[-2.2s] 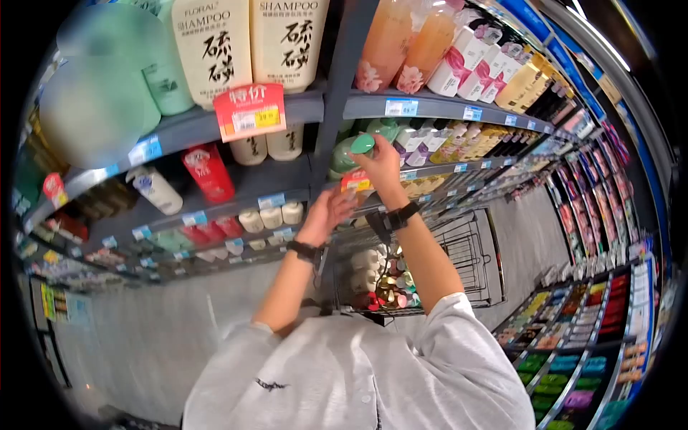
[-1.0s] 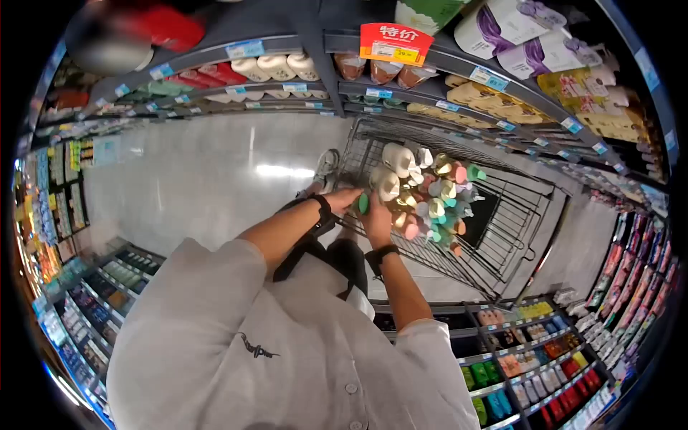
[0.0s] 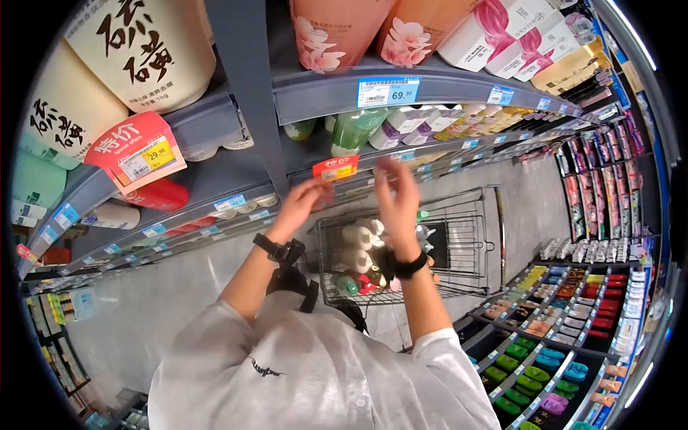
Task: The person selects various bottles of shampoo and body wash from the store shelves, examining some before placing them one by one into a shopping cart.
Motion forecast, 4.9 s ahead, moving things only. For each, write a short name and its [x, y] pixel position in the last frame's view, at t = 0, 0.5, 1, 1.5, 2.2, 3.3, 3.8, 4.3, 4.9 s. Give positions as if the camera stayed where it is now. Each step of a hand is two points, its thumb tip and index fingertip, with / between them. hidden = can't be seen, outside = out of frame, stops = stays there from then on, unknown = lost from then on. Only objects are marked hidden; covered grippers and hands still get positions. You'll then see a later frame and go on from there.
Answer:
green bottle with green cap: [356, 129] [364, 130] [381, 214] [358, 266] [344, 265] stops
white and purple pump bottle: [393, 128] [393, 128] [393, 128] [393, 128] [393, 128] [396, 128] [377, 171] [343, 245] [346, 241]
left hand: [320, 184]/[330, 183] [337, 182]/[331, 146] [343, 215]/[350, 191] [347, 246]/[348, 251] [352, 251]/[342, 255] [385, 156]/[375, 130] [358, 177]/[363, 162] [343, 230]/[346, 242] [348, 226]/[345, 233]
right hand: [375, 178]/[379, 160] [361, 132]/[369, 112] [383, 227]/[403, 195] [366, 271]/[375, 254] [348, 270]/[357, 256] [402, 128]/[419, 104] [422, 190]/[446, 172] [354, 251]/[367, 239] [355, 245]/[361, 239]

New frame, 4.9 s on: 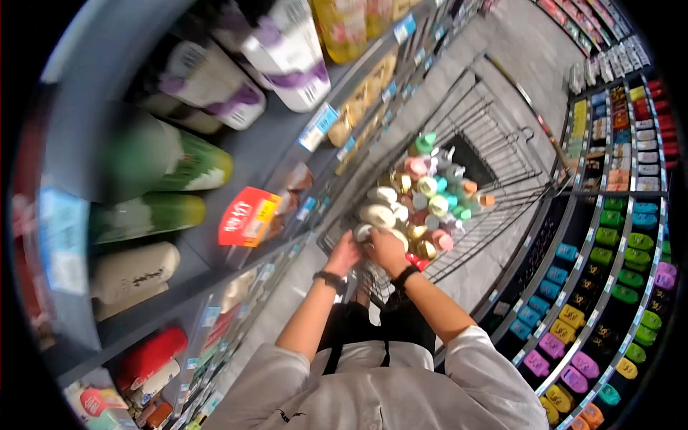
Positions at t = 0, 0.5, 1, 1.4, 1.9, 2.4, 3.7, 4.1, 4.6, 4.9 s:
white and purple pump bottle: [364, 234] [436, 164] stops
white and purple pump bottle: [290, 59] [302, 70] [298, 63] [303, 94] [374, 249] [352, 222] [422, 150] stops
wire shopping cart: [449, 183] [449, 183] [449, 183] [449, 183] [449, 183] [449, 183] [456, 172] [463, 151] [468, 134] [488, 122]
left hand: [349, 227]/[355, 230] [281, 179]/[285, 152] [268, 131]/[256, 95] [251, 173]/[260, 139] [334, 249]/[340, 237] [340, 220]/[350, 219] [347, 221]/[347, 221] [365, 233]/[359, 242] [351, 204]/[344, 204] [320, 163]/[320, 156]
right hand: [370, 243]/[372, 231] [280, 32]/outside [246, 59]/[265, 7] [240, 147]/[258, 86] [384, 255]/[390, 239] [354, 226]/[355, 210] [496, 214]/[497, 214] [512, 194]/[513, 194] [518, 161]/[517, 161] [515, 150]/[515, 146]

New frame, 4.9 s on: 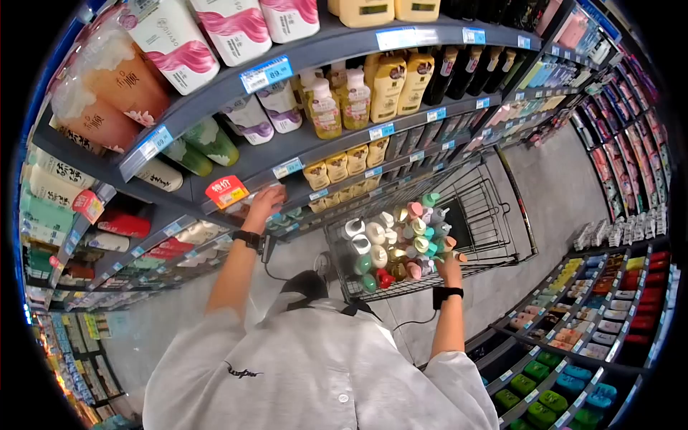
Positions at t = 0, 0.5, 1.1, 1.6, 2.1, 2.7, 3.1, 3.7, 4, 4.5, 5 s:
wire shopping cart: [432, 228] [445, 219] stops
yellow bottle with pink pump: [324, 111] [318, 112] [329, 138] [374, 259] [368, 276] stops
yellow bottle with pink pump: [355, 102] [355, 102] [355, 102] [355, 102] [355, 102] [355, 102] [355, 102] [351, 101] [345, 108] [369, 212] [361, 250]
left hand: [277, 186]/[283, 183] [302, 139]/[308, 129] [306, 145]/[316, 137] [366, 246]/[368, 249] [366, 261]/[366, 267] [365, 268]/[364, 266] [332, 212]/[337, 209] [343, 124]/[338, 102] [333, 129]/[340, 120] [353, 205]/[364, 215] [355, 239]/[356, 245]
right hand: [436, 256]/[441, 255] [319, 99]/[331, 75] [321, 138]/[326, 115] [381, 254]/[389, 246] [367, 276]/[371, 267] [366, 275]/[369, 276] [367, 248]/[368, 246] [347, 91]/[364, 78] [346, 106]/[360, 91] [378, 210]/[390, 198] [367, 252]/[363, 241]

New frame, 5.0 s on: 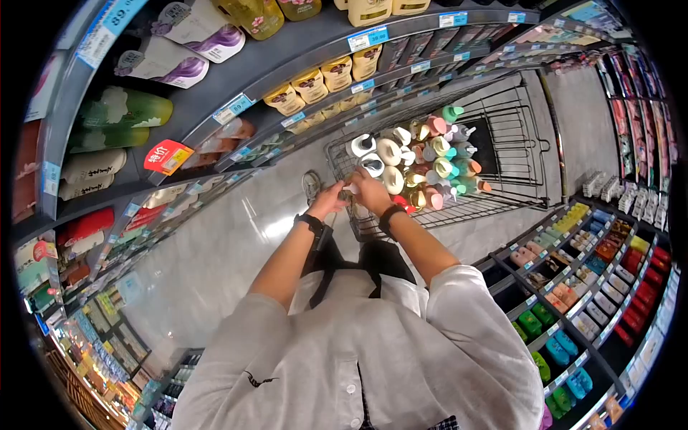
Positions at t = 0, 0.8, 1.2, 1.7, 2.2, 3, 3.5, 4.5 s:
cream bottle with gold cap: [369, 11] [369, 11] [369, 11] outside [385, 148] [344, 160] [352, 165] [352, 165]
left hand: [341, 178]/[343, 181] [319, 176]/[323, 170] [318, 62]/[317, 47] [374, 0]/outside [376, 173]/[369, 128] [341, 156]/[343, 156] [316, 149]/[321, 147] [339, 184]/[339, 178]
right hand: [356, 192]/[351, 179] [351, 187]/[348, 175] [401, 27]/[411, 1] outside [389, 174]/[404, 141] [343, 163]/[355, 158] [365, 194]/[370, 189] [483, 266]/[479, 264]

